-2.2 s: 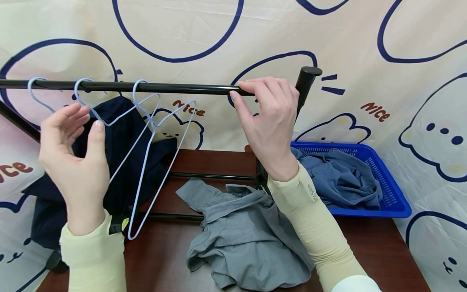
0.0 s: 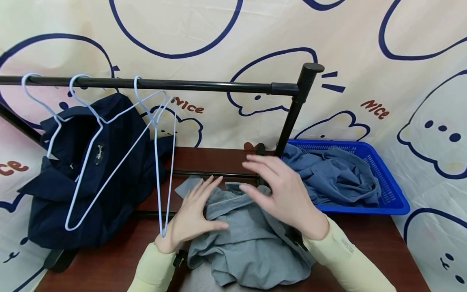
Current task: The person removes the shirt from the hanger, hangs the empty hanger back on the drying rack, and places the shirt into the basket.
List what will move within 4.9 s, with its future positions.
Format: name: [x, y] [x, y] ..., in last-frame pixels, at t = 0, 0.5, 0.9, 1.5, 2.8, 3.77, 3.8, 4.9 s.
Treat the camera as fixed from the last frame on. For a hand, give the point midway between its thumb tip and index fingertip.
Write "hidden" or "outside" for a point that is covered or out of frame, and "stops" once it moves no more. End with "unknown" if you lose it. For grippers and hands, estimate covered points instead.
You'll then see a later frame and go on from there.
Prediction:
grey shirt: [247, 237] [247, 237] [249, 234] [249, 230] [280, 201] [357, 156] [356, 156] [333, 172]
left hand: [220, 201] [229, 216] [228, 215] [231, 213] [260, 198] [332, 157] [332, 156] [318, 175]
right hand: [237, 177] [249, 230] [265, 237] [260, 230] [297, 200] [390, 156] [389, 155] [346, 167]

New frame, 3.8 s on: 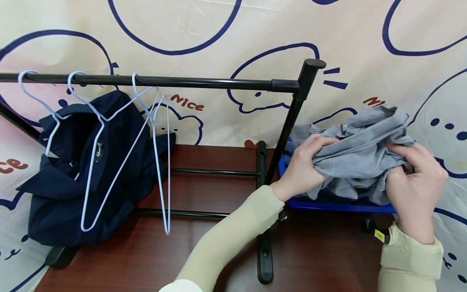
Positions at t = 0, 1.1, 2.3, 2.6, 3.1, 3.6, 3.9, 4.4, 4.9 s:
grey shirt: [358, 154] [334, 170] [331, 170] [331, 170] [350, 175] stops
left hand: [333, 155] [319, 173] [314, 175] [314, 172] [319, 176] [290, 181] [273, 182] [244, 177] [218, 172]
right hand: [392, 154] [347, 166] [335, 172] [340, 166] [352, 145] [346, 140] [340, 135] [314, 139] [272, 133]

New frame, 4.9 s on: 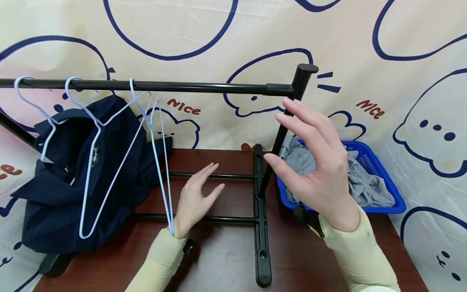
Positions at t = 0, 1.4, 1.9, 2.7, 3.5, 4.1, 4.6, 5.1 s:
navy shirt: [86, 176] [86, 176] [86, 176] [86, 176] [86, 176] [86, 176] [104, 170] [102, 172]
left hand: [215, 175] [139, 163] [120, 166] [106, 179] [33, 174] [46, 162] [45, 160] [41, 162]
right hand: [268, 135] [228, 84] stops

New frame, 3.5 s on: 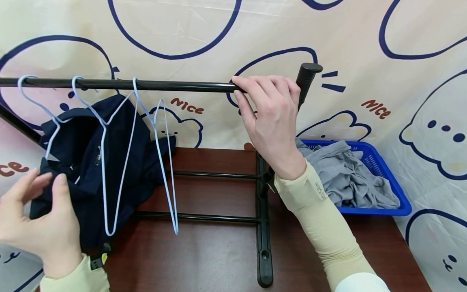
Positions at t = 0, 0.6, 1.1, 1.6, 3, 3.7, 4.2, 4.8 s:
navy shirt: [96, 172] [96, 172] [108, 169] [106, 170] [112, 178] [126, 189] [134, 189] [147, 186]
light blue wire hanger: [59, 126] [59, 126] [65, 125] [64, 126] [69, 145] [118, 164] [123, 164] [155, 168]
left hand: [39, 172] [52, 161] [51, 158] [47, 160] [54, 180] [100, 185] [112, 186] [145, 189]

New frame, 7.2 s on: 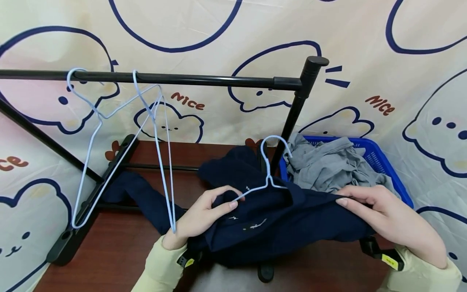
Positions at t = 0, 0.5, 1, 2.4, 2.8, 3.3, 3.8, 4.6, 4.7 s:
navy shirt: [259, 217] [259, 215] [260, 213] [256, 214] [254, 215] [249, 215] stops
light blue wire hanger: [270, 192] [280, 185] [281, 181] [270, 187] [263, 190] [263, 189] [269, 192] [277, 187] [277, 187]
left hand: [235, 200] [202, 186] unknown
right hand: [331, 202] [333, 200] [337, 197] [319, 198] [308, 197] [294, 192] [274, 185] [290, 182] [292, 182]

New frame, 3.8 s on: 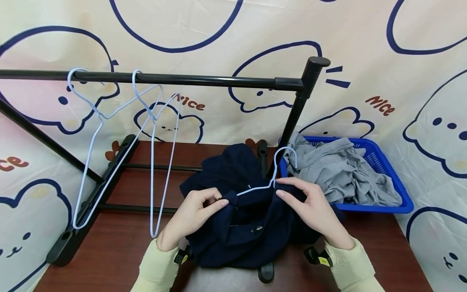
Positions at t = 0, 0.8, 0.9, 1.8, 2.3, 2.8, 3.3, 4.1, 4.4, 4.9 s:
light blue wire hanger: [270, 192] [278, 188] [278, 188] [281, 189] [276, 180] [266, 183] [260, 189] [260, 189] [256, 189] [250, 195]
left hand: [218, 206] [202, 189] [199, 188] [193, 188] [201, 184] [225, 192] [233, 196] [188, 169] [216, 177] [248, 182]
right hand: [275, 186] [291, 183] [293, 182] [301, 184] [298, 177] [288, 178] [277, 182] [277, 182] [270, 184] [259, 187]

